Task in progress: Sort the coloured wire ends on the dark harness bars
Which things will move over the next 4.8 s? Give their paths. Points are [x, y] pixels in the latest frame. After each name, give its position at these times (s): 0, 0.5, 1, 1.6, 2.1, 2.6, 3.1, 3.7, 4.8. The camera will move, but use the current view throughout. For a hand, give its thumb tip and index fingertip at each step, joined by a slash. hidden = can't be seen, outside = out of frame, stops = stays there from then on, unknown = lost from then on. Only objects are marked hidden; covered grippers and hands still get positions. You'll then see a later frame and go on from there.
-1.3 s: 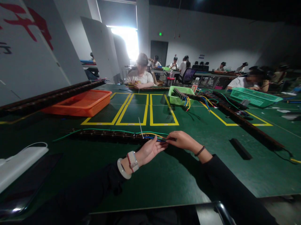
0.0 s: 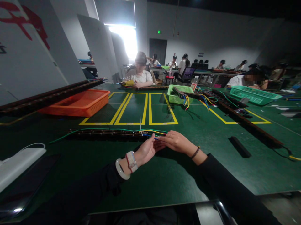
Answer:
dark harness bar with coloured wires and white cable tie: [126, 135] [125, 135] [126, 135] [125, 135] [126, 136] [122, 138] [121, 137] stops
left hand: [156, 135]/[162, 139] [166, 144]/[170, 150] [166, 143]/[170, 149] [166, 143]/[170, 150] [165, 141]/[170, 152] [156, 138]/[157, 141] [153, 137]/[158, 139] [149, 133]/[156, 135] [152, 136]/[157, 138]
right hand: [163, 143]/[157, 140] [163, 141]/[159, 142] [161, 139]/[160, 130] [160, 140]/[160, 139] [162, 142]/[160, 144] [157, 143]/[156, 143] [160, 142]/[160, 142] [159, 159]/[159, 157] [164, 131]/[161, 129]

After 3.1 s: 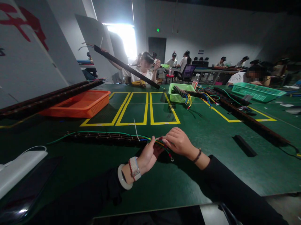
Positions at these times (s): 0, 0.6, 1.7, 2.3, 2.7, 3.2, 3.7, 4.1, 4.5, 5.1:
left hand: [156, 137]/[161, 139] [151, 133]/[159, 136] [155, 137]/[159, 139] [154, 135]/[161, 138] [154, 135]/[161, 139] [153, 134]/[161, 138] [156, 136]/[160, 139] stops
right hand: [163, 142]/[163, 142] [163, 160]/[162, 158] [166, 131]/[163, 129] [165, 132]/[164, 129] [165, 162]/[161, 149] [165, 144]/[159, 142] [165, 136]/[161, 135] [165, 137]/[163, 135] [165, 150]/[161, 145] [167, 138]/[164, 136]

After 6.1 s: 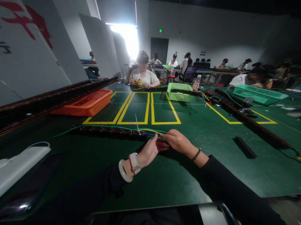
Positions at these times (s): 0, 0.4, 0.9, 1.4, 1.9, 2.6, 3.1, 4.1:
left hand: [158, 135]/[163, 140] [166, 141]/[167, 148] [167, 143]/[169, 152] [163, 137]/[168, 145] [154, 133]/[159, 136] [154, 132]/[158, 135] [156, 133]/[163, 131] [157, 134]/[162, 134]
right hand: [166, 139]/[161, 137] [166, 141]/[164, 146] [156, 137]/[155, 126] [151, 139]/[158, 137] [155, 136]/[156, 139] [156, 144]/[150, 137] [158, 136]/[162, 137] [162, 141]/[160, 140]

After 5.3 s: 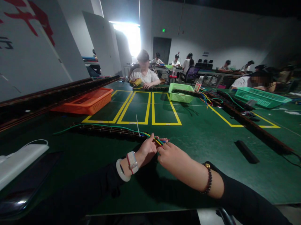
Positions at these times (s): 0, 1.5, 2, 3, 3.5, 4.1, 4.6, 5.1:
right hand: [160, 157]/[159, 156] [172, 131]/[169, 132] [168, 128]/[168, 128] [168, 131]/[167, 129] [164, 156]/[160, 149] [167, 144]/[161, 143] [167, 138]/[163, 136] [167, 145]/[164, 141]

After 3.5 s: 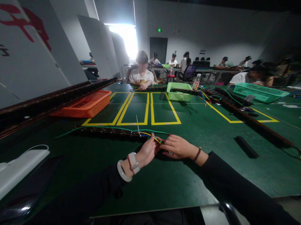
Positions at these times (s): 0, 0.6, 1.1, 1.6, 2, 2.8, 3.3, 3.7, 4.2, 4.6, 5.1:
left hand: [154, 133]/[160, 139] [155, 133]/[162, 138] [156, 135]/[159, 139] [156, 135]/[159, 139] [156, 134]/[161, 138] [155, 134]/[160, 139] [155, 134]/[160, 138] [164, 139]/[168, 148] [169, 143]/[170, 152] stops
right hand: [165, 155]/[160, 149] [167, 144]/[161, 143] [167, 138]/[162, 136] [167, 144]/[164, 140] [167, 150]/[163, 148] [167, 139]/[164, 137] [165, 149]/[159, 143] [167, 138]/[163, 138] [164, 139]/[162, 137] [160, 140]/[159, 129] [158, 139]/[159, 136]

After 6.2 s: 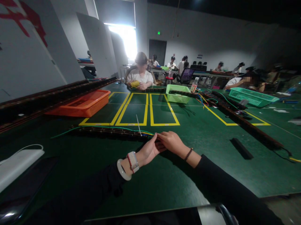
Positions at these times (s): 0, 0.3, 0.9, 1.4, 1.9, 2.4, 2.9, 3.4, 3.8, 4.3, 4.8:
left hand: [157, 134]/[164, 138] [156, 133]/[163, 133] [156, 133]/[164, 137] [157, 135]/[160, 138] [158, 134]/[166, 132] [158, 134]/[164, 134] [158, 136]/[161, 136] [157, 135]/[165, 134] [157, 135]/[162, 137] stops
right hand: [160, 140]/[156, 137] [158, 141]/[154, 138] [158, 144]/[158, 142] [158, 144]/[158, 144] [160, 138]/[159, 148] [161, 142]/[159, 140] [160, 143]/[158, 140] [159, 143]/[158, 145] [162, 141]/[160, 140] [162, 143]/[158, 137] [168, 149]/[168, 139]

